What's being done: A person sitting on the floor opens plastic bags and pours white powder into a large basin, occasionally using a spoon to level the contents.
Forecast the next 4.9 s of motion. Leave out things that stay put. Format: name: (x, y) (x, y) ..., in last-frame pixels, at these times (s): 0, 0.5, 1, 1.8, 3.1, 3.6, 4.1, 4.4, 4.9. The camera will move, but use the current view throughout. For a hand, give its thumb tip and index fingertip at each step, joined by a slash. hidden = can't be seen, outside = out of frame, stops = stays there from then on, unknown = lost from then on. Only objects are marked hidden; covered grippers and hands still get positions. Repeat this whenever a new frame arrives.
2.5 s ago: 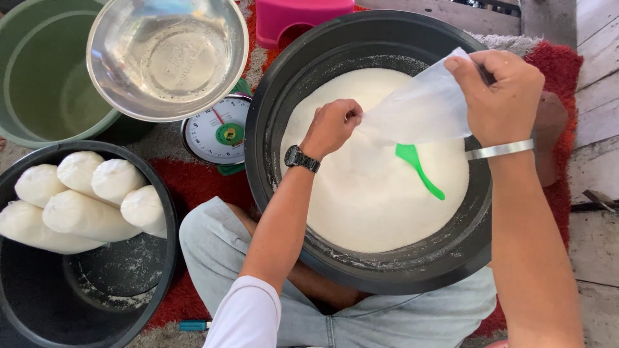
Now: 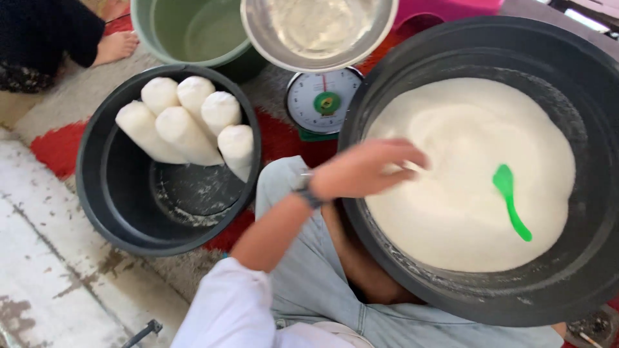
clear plastic bag of white powder: (187, 136) (180, 137) (181, 143) (283, 110) (492, 146) (498, 151) (501, 152) (503, 156) (498, 167)
green plastic spoon: (510, 200) (510, 200) (510, 200) (522, 190) (612, 203) stops
left hand: (408, 170)/(426, 164) (185, 125)/(142, 100) (185, 135)/(153, 122) (286, 132)/(257, 84) (494, 139)/(488, 135) (511, 139)/(510, 143) (506, 138)/(516, 138) (513, 139)/(521, 137) (513, 147)/(530, 146)

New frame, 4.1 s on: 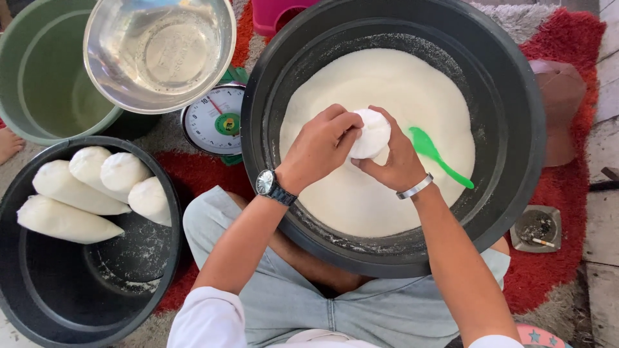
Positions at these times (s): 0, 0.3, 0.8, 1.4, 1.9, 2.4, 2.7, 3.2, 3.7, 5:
clear plastic bag of white powder: (369, 135) (369, 140) (369, 152) (366, 160) (368, 161) (372, 162) (371, 162) (365, 168) (366, 168) (371, 162)
left hand: (354, 128)/(363, 124) (359, 128)/(365, 122) (367, 133)/(378, 128) (365, 133)/(382, 130) (371, 135)/(384, 133) (374, 133)/(379, 129) (372, 134)/(380, 127) (374, 133)/(381, 126) (373, 133)/(386, 122) (380, 135)/(387, 127)
right hand: (350, 162)/(371, 109) (372, 139)/(379, 119) (380, 132)/(378, 123) (385, 133)/(381, 128) (382, 135)/(382, 128) (387, 136)/(383, 130) (387, 134)/(382, 128) (387, 133)/(383, 127) (390, 134)/(389, 132) (394, 130)/(394, 128)

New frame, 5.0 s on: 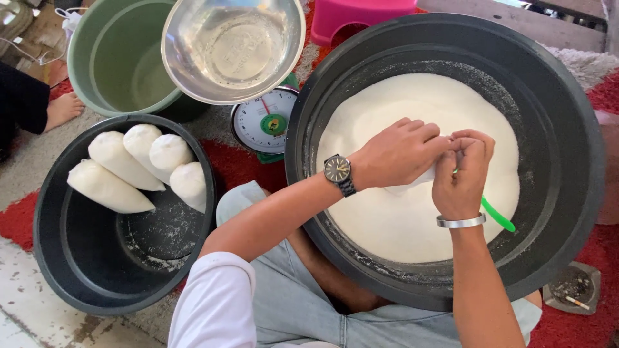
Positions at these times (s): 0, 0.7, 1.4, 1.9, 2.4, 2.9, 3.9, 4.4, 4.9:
clear plastic bag of white powder: (418, 178) (423, 174) (418, 165) (419, 166) (424, 161) (432, 163) (434, 163) (438, 159) (440, 152)
left hand: (431, 153)/(439, 147) (434, 152)/(433, 147) (433, 143)/(440, 136) (430, 143)/(448, 138) (430, 129)/(439, 128) (439, 138)/(452, 132) (446, 140)/(453, 133) (443, 141)/(449, 131) (429, 124)/(434, 108)
right hand: (448, 150)/(448, 148) (446, 148)/(447, 147) (448, 144)/(450, 143) (456, 142)/(457, 142) (454, 145)/(460, 150) (454, 148)/(471, 139) (440, 156)/(465, 136) (478, 150)/(490, 154) (503, 158)/(534, 152)

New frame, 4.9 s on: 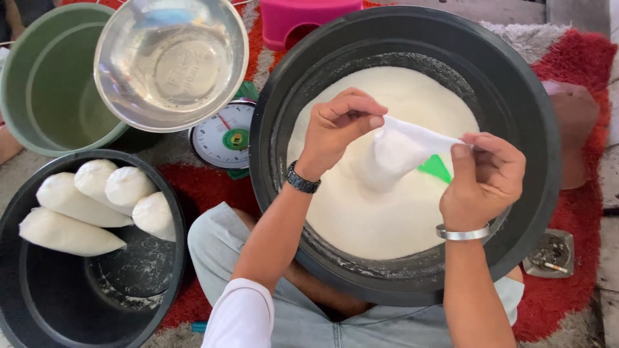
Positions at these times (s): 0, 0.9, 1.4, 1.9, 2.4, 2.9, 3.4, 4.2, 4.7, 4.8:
clear plastic bag of white powder: (397, 153) (391, 161) (414, 164) (447, 166) (441, 128) (411, 135) (465, 141) (486, 131) (488, 128) (490, 127)
left hand: (381, 126)/(382, 110) (393, 136)/(403, 120) (440, 133)/(435, 120) (493, 112)/(485, 112) (471, 62)/(459, 52) (404, 54)/(383, 62) (378, 108)/(378, 103) (381, 114)/(382, 108) stops
right hand: (458, 150)/(486, 142) (441, 158)/(447, 149) (458, 110)/(461, 103) (486, 178)/(486, 169) (470, 169)/(455, 147) (461, 167)/(441, 151) (514, 142)/(539, 121) (567, 98)/(580, 93) (592, 81)/(595, 82) (599, 79)/(603, 78)

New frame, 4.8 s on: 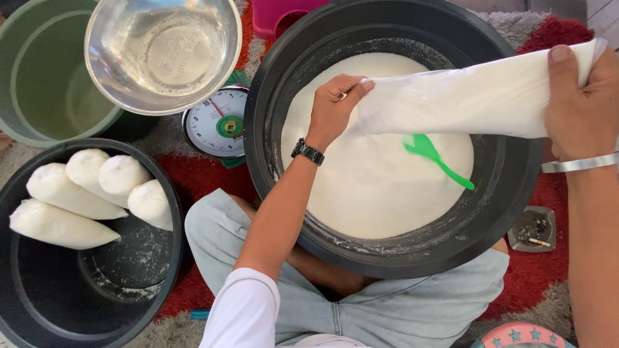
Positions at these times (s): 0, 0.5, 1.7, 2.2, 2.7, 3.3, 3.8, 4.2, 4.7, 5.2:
clear plastic bag of white powder: (469, 99) (473, 97) (473, 92) (477, 87) (476, 86) (479, 86) (479, 86) (478, 87) (478, 85) (480, 77)
left hand: (367, 88)/(370, 85) (368, 89)/(370, 85) (365, 87)/(367, 85) (362, 85)/(365, 86) (362, 85)/(364, 86) (363, 87)/(365, 86) (366, 93)/(367, 89) (361, 94)/(366, 87) (361, 93)/(363, 90) (365, 100)/(364, 101)
right hand: (565, 50)/(569, 49) (577, 43)/(577, 47) (592, 33)/(581, 40) (583, 28)/(578, 45) (580, 19)/(585, 57) (577, 18)/(586, 50) (570, 15)/(583, 47) (559, 15)/(572, 49) (567, 6)/(578, 55) outside/(561, 14)

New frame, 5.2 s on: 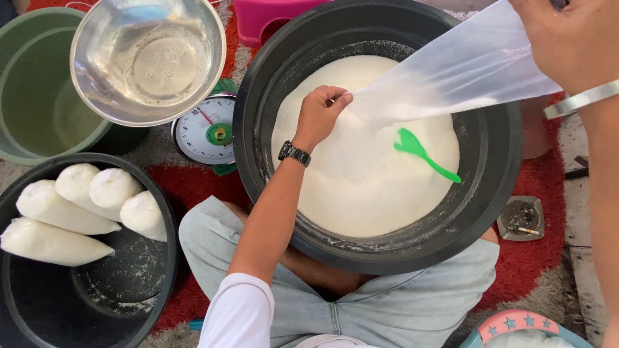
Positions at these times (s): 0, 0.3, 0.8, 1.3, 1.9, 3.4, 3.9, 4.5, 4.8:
clear plastic bag of white powder: (457, 70) (450, 71) (439, 68) (408, 88) (401, 116) hidden hidden hidden hidden
clear plastic bag of white powder: (54, 243) (54, 243) (54, 243) (54, 243) (54, 243) (32, 244) (38, 250) (33, 287) (13, 305)
left hand: (348, 98)/(348, 99) (352, 108)/(352, 102) (347, 108)/(354, 87) (334, 101)/(345, 82) (354, 116)/(361, 96) (50, 236)/outside (38, 237)/outside (32, 280)/outside (12, 295)/outside
right hand: outside/(527, 5) outside (485, 4)/outside (457, 48)/(460, 35) (418, 132)/(424, 116) unknown

